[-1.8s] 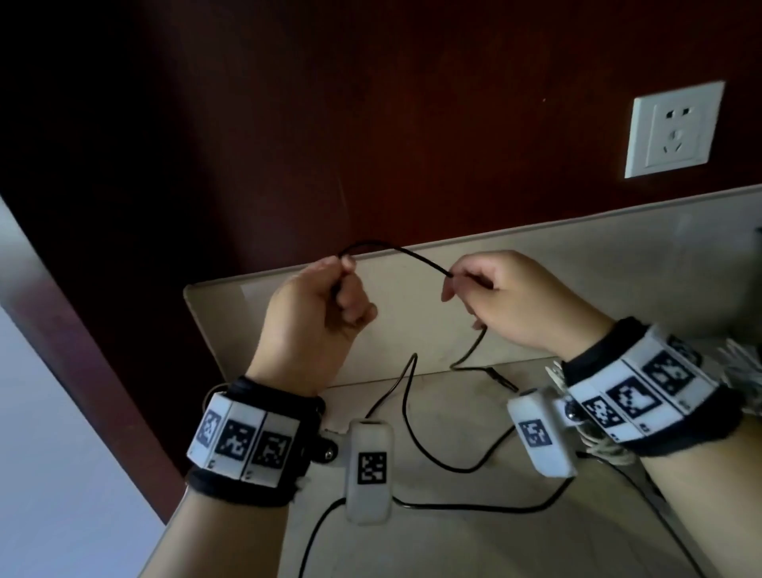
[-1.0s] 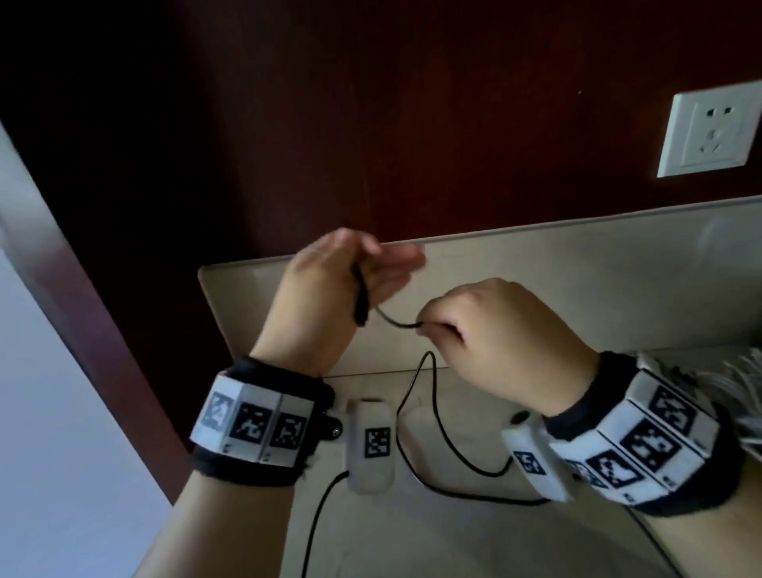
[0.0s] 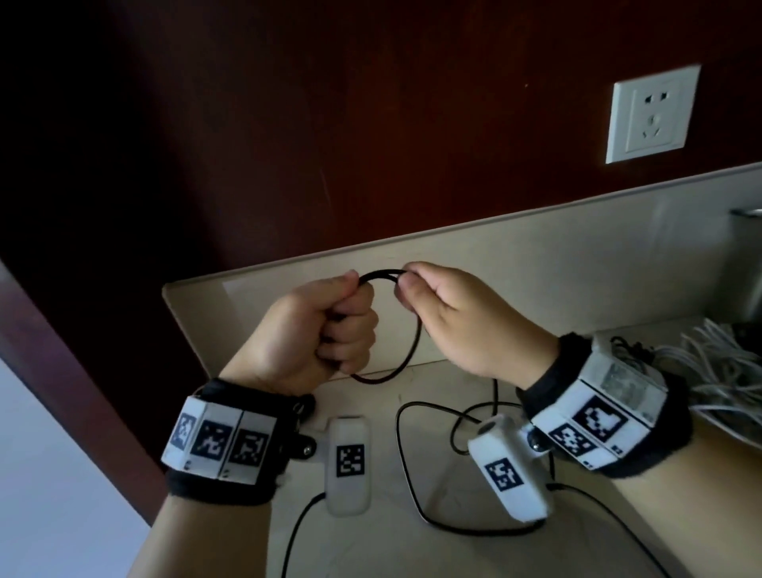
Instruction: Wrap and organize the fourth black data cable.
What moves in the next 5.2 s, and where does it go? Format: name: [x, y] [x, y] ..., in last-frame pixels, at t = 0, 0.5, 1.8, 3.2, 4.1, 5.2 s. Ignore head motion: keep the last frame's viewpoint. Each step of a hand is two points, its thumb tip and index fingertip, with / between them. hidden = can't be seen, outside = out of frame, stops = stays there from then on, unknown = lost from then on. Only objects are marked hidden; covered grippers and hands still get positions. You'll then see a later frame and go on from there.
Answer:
black data cable: [411, 352] [370, 311] [398, 363] [387, 302] [319, 289] [369, 343]
left hand: [365, 278]/[339, 309] [299, 251]/[288, 265] [381, 288]/[390, 322] [333, 228]/[349, 274] [296, 268]/[309, 238] [381, 250]/[398, 289]
right hand: [402, 276]/[410, 314] [419, 274]/[415, 293] [385, 295]/[394, 313] [407, 285]/[393, 307] [411, 299]/[412, 313] [382, 325]/[382, 327]

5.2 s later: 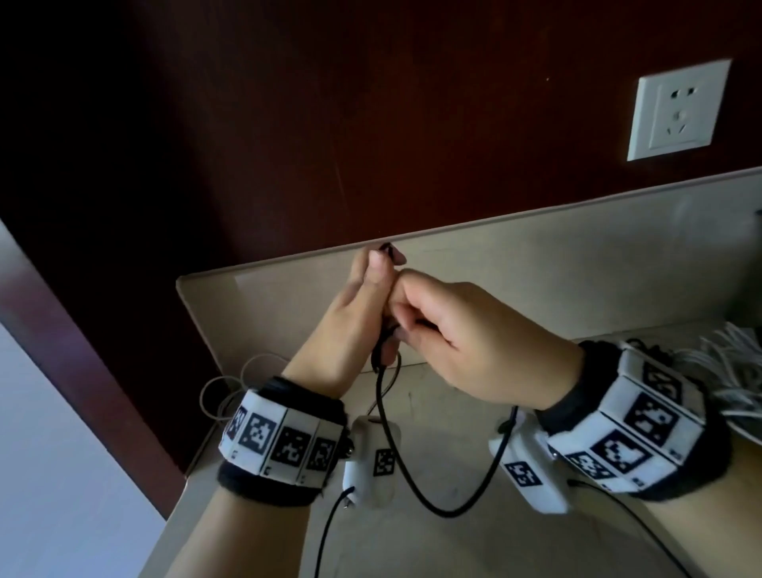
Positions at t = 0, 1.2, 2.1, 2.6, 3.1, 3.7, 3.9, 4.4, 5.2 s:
black data cable: [385, 340] [367, 315] [341, 286] [261, 277] [386, 316] [340, 295] [361, 296] [384, 299] [356, 276]
left hand: [400, 245]/[413, 286] [367, 318]/[394, 270] [335, 284]/[353, 251] [275, 281]/[260, 241] [419, 265]/[422, 288] [359, 297]/[368, 259] [371, 302]/[395, 256] [400, 324]/[418, 268] [386, 232]/[383, 280]
right hand: [398, 322]/[399, 324] [418, 281]/[406, 307] [413, 293]/[419, 322] [411, 320]/[397, 343] [373, 343]/[391, 327] [426, 265]/[422, 301] [420, 277]/[421, 323] [413, 279]/[438, 347] [371, 315]/[396, 344]

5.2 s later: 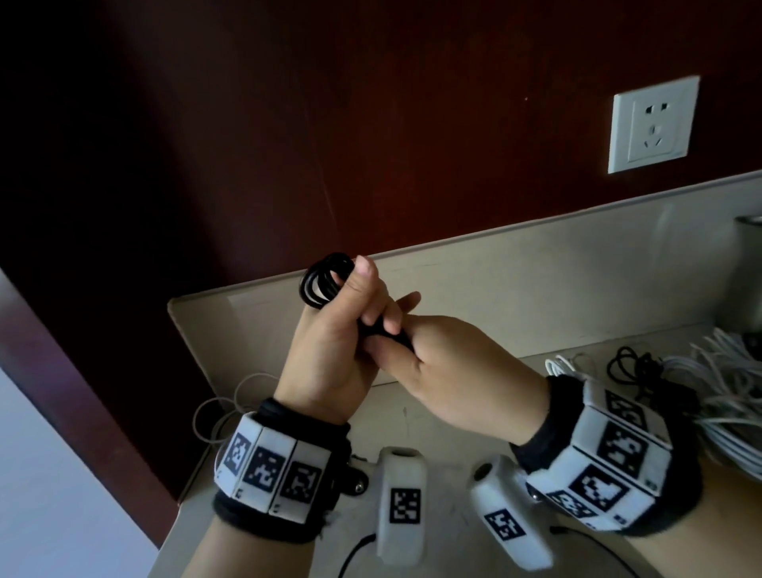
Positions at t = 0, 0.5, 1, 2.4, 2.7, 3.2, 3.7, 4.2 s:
black data cable: [345, 298] [409, 325] [430, 297] [405, 281] [425, 335] [412, 283] [382, 279] [398, 273]
left hand: [373, 254]/[372, 302] [421, 323]/[424, 266] [425, 309]/[408, 343] [405, 295]/[412, 313] [425, 333]/[422, 339] [419, 294]/[412, 277] [398, 278]/[402, 274] [400, 279]/[397, 269]
right hand: [362, 335]/[387, 364] [426, 335]/[454, 357] [425, 303]/[427, 293] [436, 307]/[441, 334] [424, 337]/[468, 352] [436, 269]/[446, 282] [407, 290]/[395, 268] [406, 296]/[408, 265]

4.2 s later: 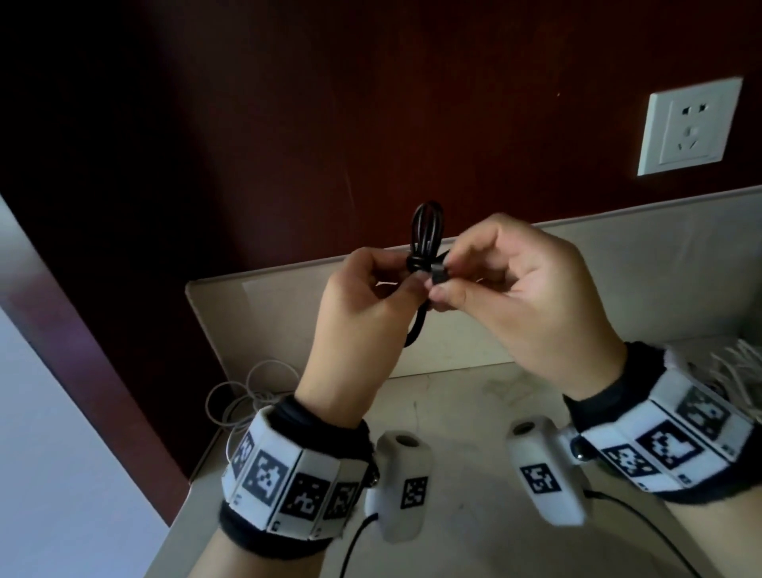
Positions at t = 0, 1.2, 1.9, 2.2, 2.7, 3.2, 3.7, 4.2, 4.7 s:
black data cable: [423, 265] [408, 281] [408, 289] [409, 291] [394, 290] [417, 287] [408, 292] stops
left hand: [423, 272]/[420, 261] [415, 265]/[413, 267] [405, 281]/[423, 257] [391, 254]/[424, 258] [378, 252]/[410, 260] [416, 266]/[443, 261] [401, 262]/[434, 262] [411, 264]/[440, 272] [409, 268]/[425, 271]
right hand: [430, 289]/[435, 257] [435, 273]/[433, 254] [446, 271]/[424, 257] [439, 284]/[427, 273] [442, 314]/[443, 323] [441, 288]/[442, 297] [439, 290]/[429, 273] [434, 292]/[451, 297] [427, 297]/[447, 303]

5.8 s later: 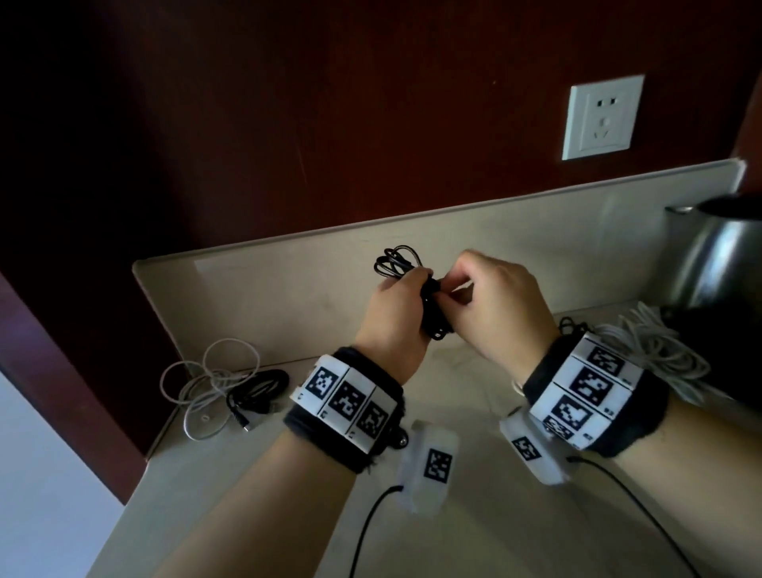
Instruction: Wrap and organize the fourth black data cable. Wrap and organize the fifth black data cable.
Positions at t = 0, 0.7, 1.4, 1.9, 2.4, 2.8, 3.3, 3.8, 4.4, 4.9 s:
black data cable: [419, 286] [489, 434] stops
thin black USB cable: [256, 392] [256, 392] [250, 399] [290, 394] [327, 287] [356, 303] [361, 280] [369, 280] [346, 349] [353, 348]
left hand: [426, 274]/[439, 280] [468, 336]/[469, 341] [209, 341]/[235, 328] [230, 375]/[249, 371] [289, 277]/[309, 287] [319, 258]/[334, 280] [360, 275]/[360, 263] [261, 238]/[277, 231] [323, 246]/[339, 255] [350, 246]/[363, 245]
right hand: [434, 291]/[451, 286] [518, 374]/[532, 357] [259, 409]/[280, 398] [297, 400]/[309, 389] [391, 243]/[394, 276] [365, 271]/[377, 255] [375, 267]/[375, 274] [408, 277]/[404, 291] [348, 322]/[330, 297] [327, 348]/[334, 352]

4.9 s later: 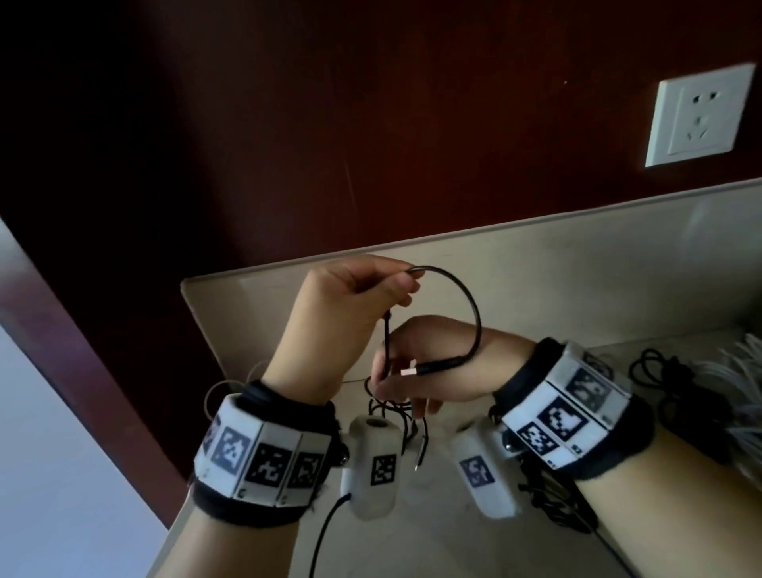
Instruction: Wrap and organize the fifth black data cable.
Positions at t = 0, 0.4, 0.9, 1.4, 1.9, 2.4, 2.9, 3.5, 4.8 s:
thin black USB cable: [402, 381] [435, 350] [433, 380] [405, 352] [410, 359] [411, 355] [421, 339] [427, 362] [416, 340]
left hand: [403, 271]/[418, 270] [414, 385]/[422, 392] [389, 318]/[399, 313] [374, 317]/[380, 335] [385, 313]/[394, 331] [397, 309]/[390, 311] [290, 258]/[293, 254] [454, 377]/[441, 323] [380, 291]/[382, 243]
right hand: [376, 383]/[382, 386] [447, 237]/[438, 251] [450, 263]/[452, 277] [459, 242]/[471, 268] [400, 297]/[413, 309] [407, 283]/[415, 295] [470, 293]/[470, 307] [463, 216]/[442, 228] [403, 269]/[397, 302]

